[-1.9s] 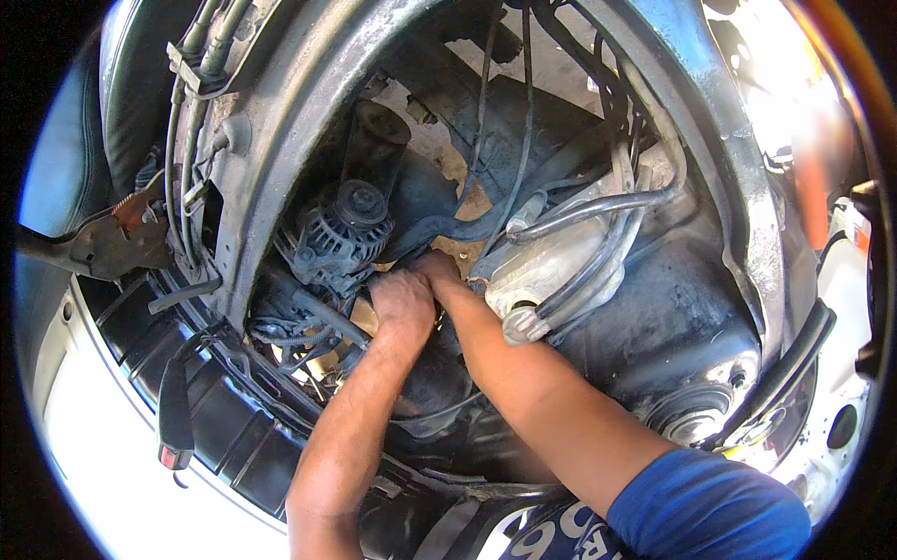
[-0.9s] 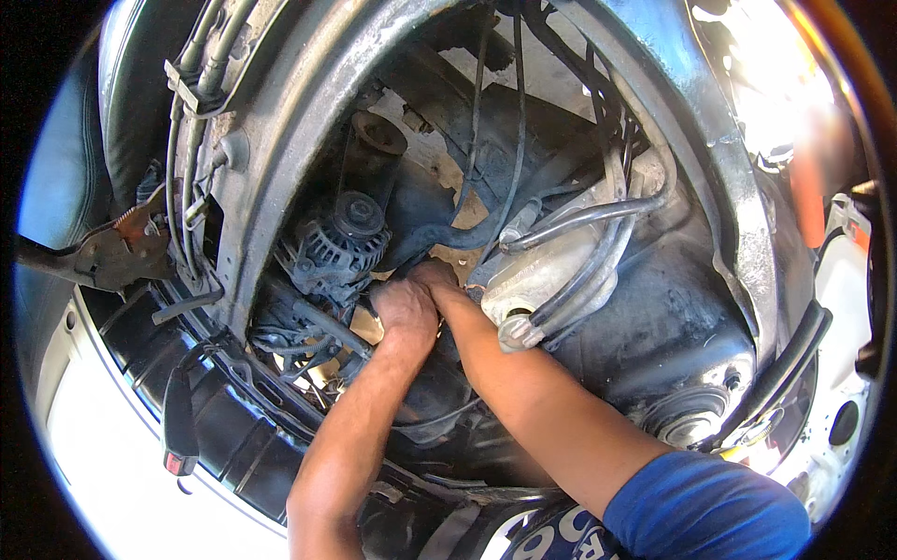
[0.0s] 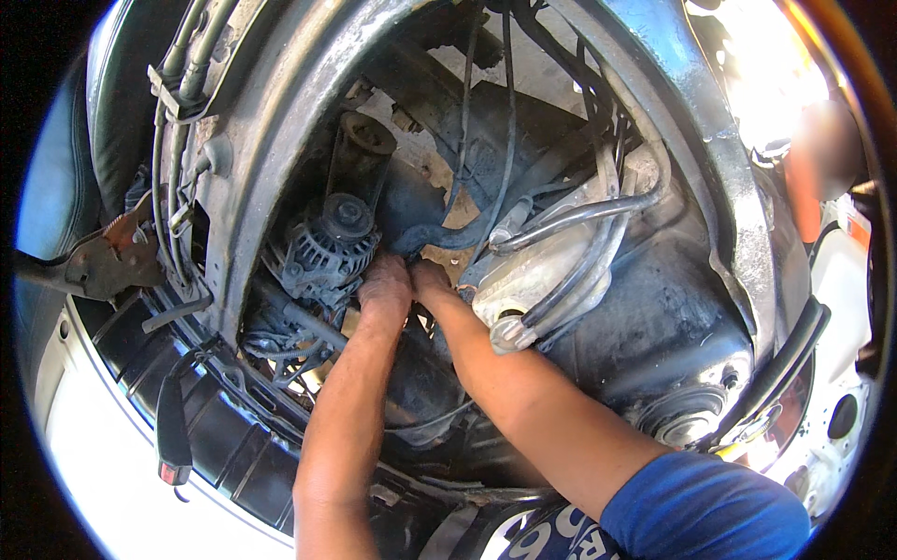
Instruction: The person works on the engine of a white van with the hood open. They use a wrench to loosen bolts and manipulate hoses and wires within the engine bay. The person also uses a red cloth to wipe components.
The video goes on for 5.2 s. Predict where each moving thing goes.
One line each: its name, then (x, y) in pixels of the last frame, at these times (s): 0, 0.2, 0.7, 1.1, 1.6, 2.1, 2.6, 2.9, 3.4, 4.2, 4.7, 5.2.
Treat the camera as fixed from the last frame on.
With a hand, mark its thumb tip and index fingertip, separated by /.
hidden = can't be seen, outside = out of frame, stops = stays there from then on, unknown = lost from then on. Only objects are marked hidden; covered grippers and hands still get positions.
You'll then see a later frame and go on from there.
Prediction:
chrome ratchet wrench with socket: (416, 311) (424, 321) (414, 311) (419, 315) (426, 323) (428, 325) hidden hidden hidden hidden hidden hidden
left hand: (394, 275)/(391, 266) (400, 290)/(394, 286) (393, 267)/(393, 261) (395, 274)/(393, 265) (404, 289)/(396, 286) (405, 303)/(400, 296) (405, 306)/(400, 303) (396, 274)/(392, 265) (398, 275)/(394, 267) (395, 296)/(391, 292) (398, 286)/(395, 278) (396, 277)/(391, 266)

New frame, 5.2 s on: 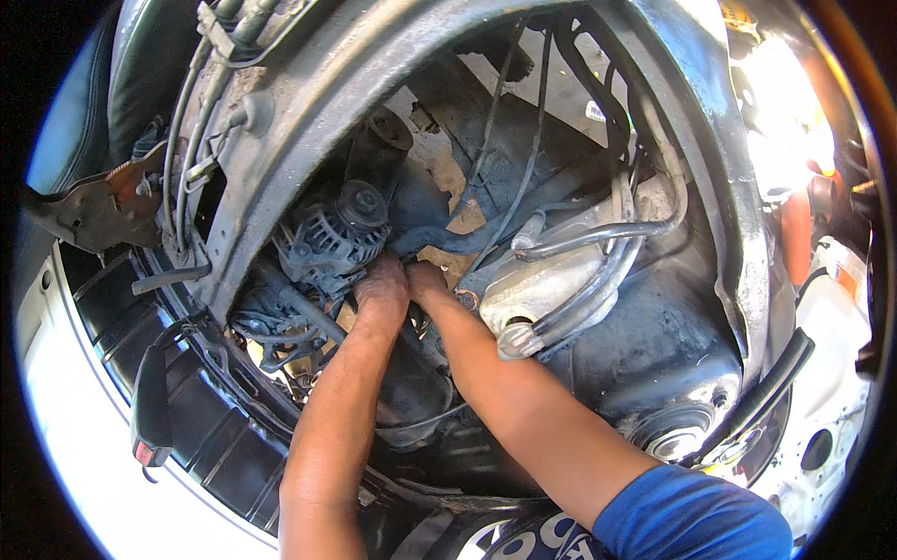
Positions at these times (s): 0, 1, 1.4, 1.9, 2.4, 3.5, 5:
chrome ratchet wrench with socket: hidden (396, 284) (400, 295) (405, 308) (399, 273) (391, 284) (406, 306)
left hand: (392, 275)/(388, 263) (241, 356)/(219, 342) (256, 345)/(225, 330) (252, 341)/(215, 328) (257, 342)/(220, 330) (257, 340)/(218, 329) (261, 337)/(228, 322)
right hand: (395, 277)/(409, 275) (408, 297)/(399, 285) (390, 278)/(400, 265) (413, 311)/(400, 293) (395, 277)/(397, 262) (397, 287)/(386, 272) (408, 301)/(406, 290)

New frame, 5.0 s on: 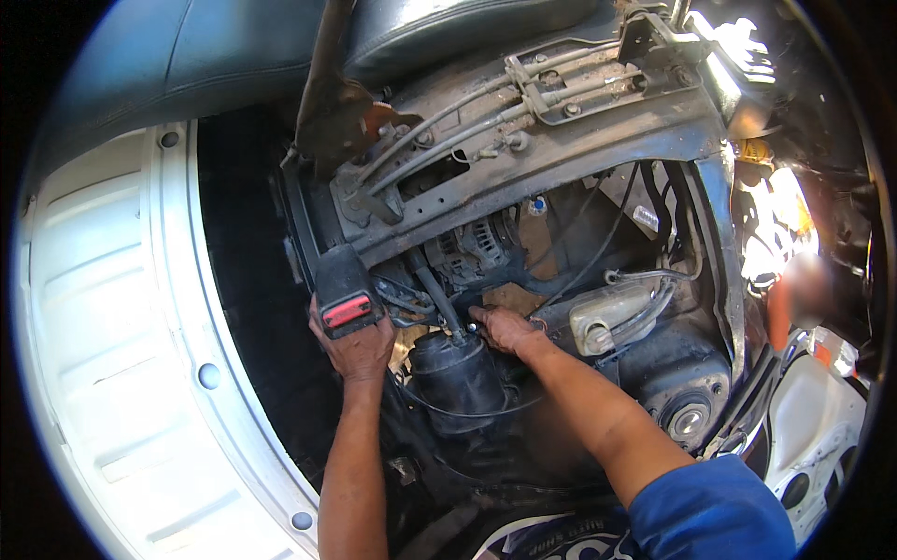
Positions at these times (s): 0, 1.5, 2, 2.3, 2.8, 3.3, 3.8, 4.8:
right hand: (478, 323)/(477, 315) (470, 297)/(472, 287) (477, 290)/(477, 282) (481, 330)/(470, 317) (479, 314)/(471, 301) (474, 298)/(476, 291) (471, 295)/(473, 285) (486, 327)/(472, 313)

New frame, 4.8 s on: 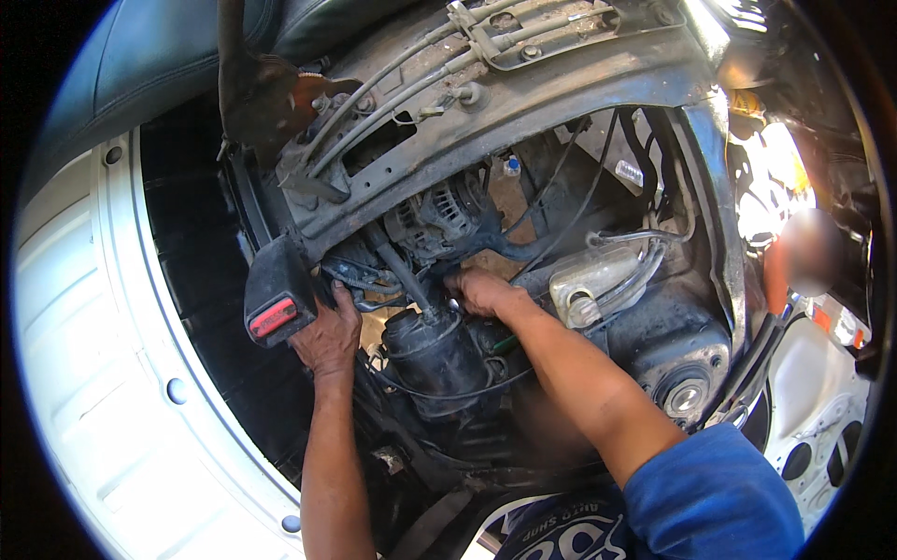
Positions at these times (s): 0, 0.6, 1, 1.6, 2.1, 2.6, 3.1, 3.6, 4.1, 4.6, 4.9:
chrome ratchet wrench with socket: (453, 301) (445, 285) (451, 301) (455, 308) (451, 310) (451, 282) (727, 201) (748, 195) (759, 229) (743, 228) (739, 221)
small metal bolt: hidden hidden hidden hidden hidden hidden hidden (563, 205) (593, 236) hidden hidden
left hand: (334, 288)/(297, 265) (337, 288)/(298, 264) (335, 289)/(298, 266) (335, 288)/(297, 265) (334, 289)/(297, 268) (320, 286)/(290, 266) (312, 325)/(283, 311) (553, 228)/(558, 214) (586, 242)/(585, 233) (483, 413)/(479, 411) (493, 406)/(485, 405)
right hand: (464, 298)/(449, 284) (459, 292)/(453, 281) (463, 301)/(449, 286) (455, 303)/(448, 286) (460, 304)/(446, 291) (465, 286)/(459, 277) (728, 236)/(703, 245) (775, 135)/(742, 162) (791, 151)/(755, 190) (788, 147)/(760, 174) (775, 146)/(746, 178)

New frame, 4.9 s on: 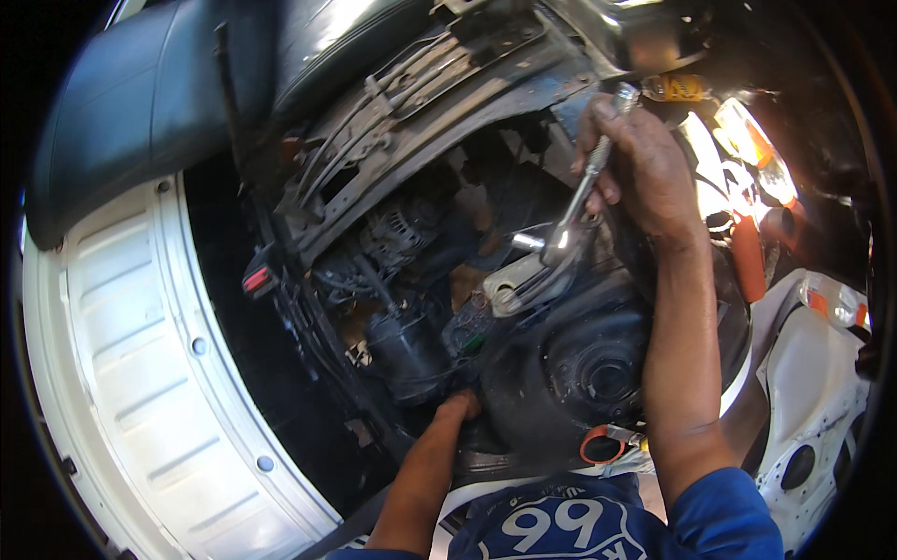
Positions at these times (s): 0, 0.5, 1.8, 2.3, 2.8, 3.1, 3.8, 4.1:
chrome ratchet wrench with socket: (583, 186) (536, 196) (461, 324) (456, 321) stops
left hand: (475, 408)/(471, 408) (481, 406)/(481, 396) (376, 318)/(378, 324) stops
right hand: (600, 104)/(591, 146) (531, 139)/(528, 166) (442, 292)/(449, 285) (441, 284)/(442, 276) (438, 286)/(441, 275) (439, 285)/(439, 276) (430, 282)/(433, 273) (423, 284)/(433, 275)

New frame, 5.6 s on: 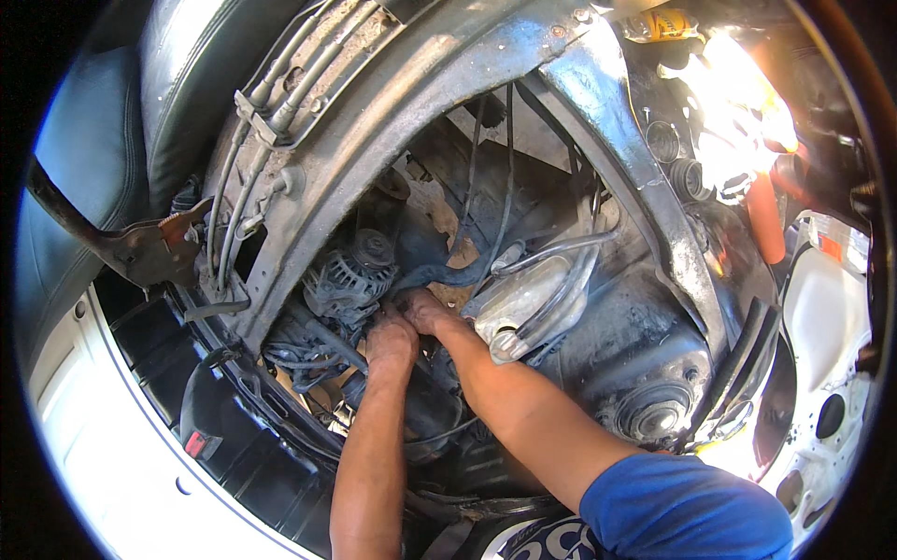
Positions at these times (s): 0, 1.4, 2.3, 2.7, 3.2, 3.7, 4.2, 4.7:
left hand: (398, 318)/(386, 307) (397, 303)/(391, 291) (396, 296)/(390, 288) (396, 305)/(395, 299) (400, 312)/(398, 309) (407, 342)/(401, 337) (391, 328)/(383, 329) (389, 330)/(379, 330)
right hand: (391, 309)/(391, 303) (413, 313)/(427, 308) (409, 305)/(418, 300) (409, 308)/(422, 306) (412, 305)/(418, 305) (416, 308)/(425, 307) (412, 316)/(417, 311) (409, 316)/(418, 308)

